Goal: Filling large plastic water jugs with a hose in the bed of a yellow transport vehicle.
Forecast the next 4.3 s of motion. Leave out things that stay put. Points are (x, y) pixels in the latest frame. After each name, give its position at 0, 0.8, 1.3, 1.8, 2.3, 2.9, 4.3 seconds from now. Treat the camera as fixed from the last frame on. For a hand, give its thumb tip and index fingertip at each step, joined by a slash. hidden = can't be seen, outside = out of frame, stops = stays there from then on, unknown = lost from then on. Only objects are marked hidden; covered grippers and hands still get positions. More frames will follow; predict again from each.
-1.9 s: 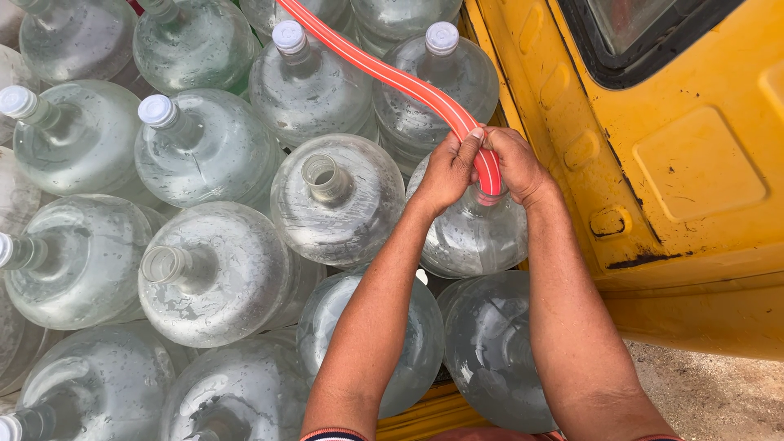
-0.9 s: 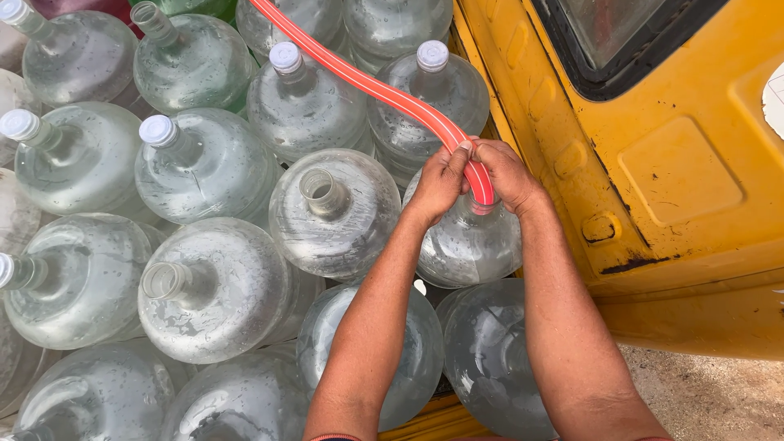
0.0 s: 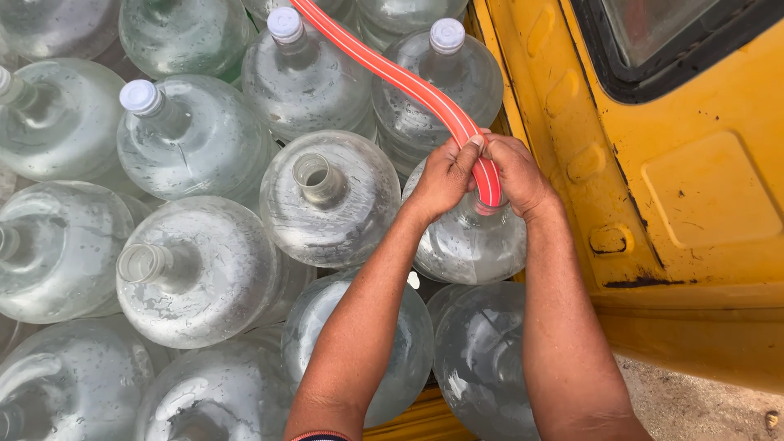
orange hose with white stripes: (377, 64) (368, 70) (360, 79) stops
left hand: (478, 139)/(490, 139) (475, 143)/(490, 142) (469, 149)/(484, 151) (466, 148)/(478, 151) (464, 146)/(478, 145) stops
right hand: (483, 141)/(462, 150) (483, 146)/(462, 156) (474, 149)/(454, 168) (472, 149)/(449, 162) stops

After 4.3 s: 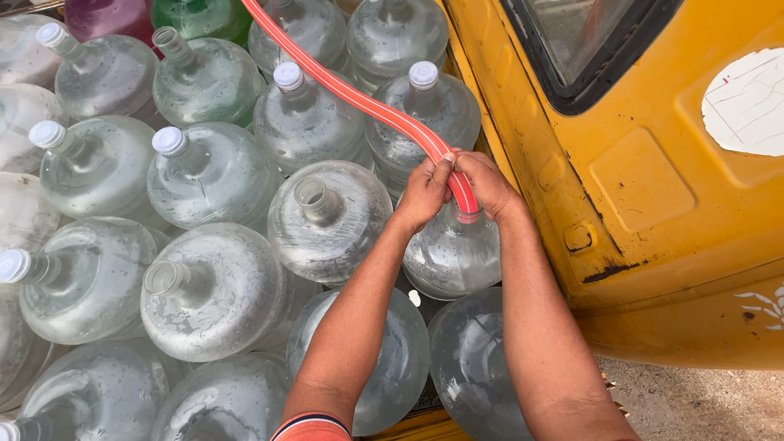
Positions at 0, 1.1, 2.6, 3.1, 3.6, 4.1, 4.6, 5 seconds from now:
left hand: (449, 156)/(461, 155) (450, 159)/(462, 158) (444, 156)/(455, 146) (453, 166)/(463, 157) (454, 169)/(463, 163) (453, 167)/(463, 162) (456, 165)/(466, 162) (466, 222)/(464, 168)

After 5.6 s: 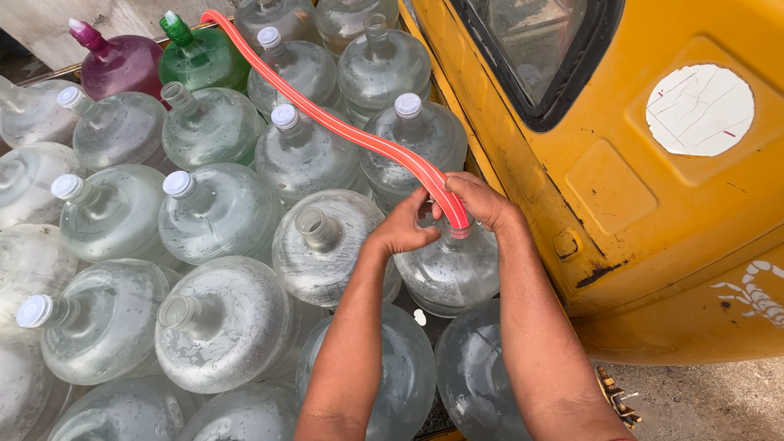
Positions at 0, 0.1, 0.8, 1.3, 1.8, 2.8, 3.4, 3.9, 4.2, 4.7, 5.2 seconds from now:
left hand: (438, 229)/(442, 190) (436, 205)/(442, 185) (423, 174)/(442, 175) (431, 173)/(449, 174) (430, 173)/(448, 175) (433, 173)/(450, 175) stops

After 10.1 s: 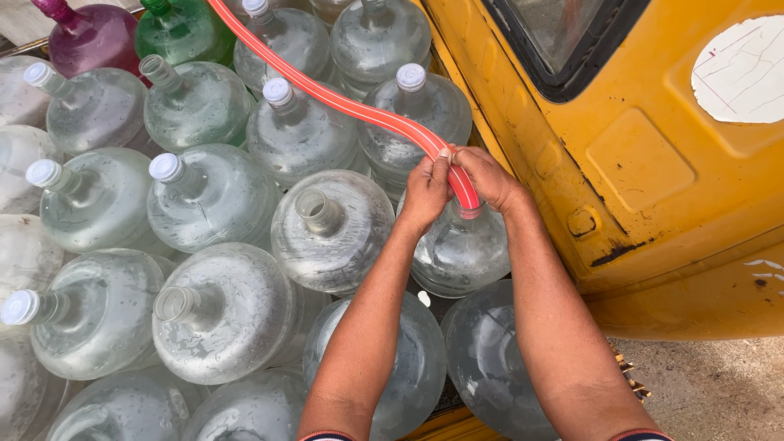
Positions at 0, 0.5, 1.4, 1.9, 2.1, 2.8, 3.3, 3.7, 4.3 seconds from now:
left hand: (445, 152)/(459, 152) (447, 151)/(460, 152) (447, 150)/(461, 147) (447, 149)/(458, 142) (442, 145)/(453, 136) (437, 150)/(447, 136) (442, 152)/(451, 138) (448, 157)/(459, 149) (448, 156)/(457, 147)
right hand: (456, 154)/(440, 165) (457, 154)/(442, 164) (458, 154)/(441, 159) (458, 152)/(439, 154) (454, 147)/(434, 152) (447, 153)/(427, 144) (452, 153)/(432, 149) (460, 158)/(444, 152) (458, 158)/(441, 156)

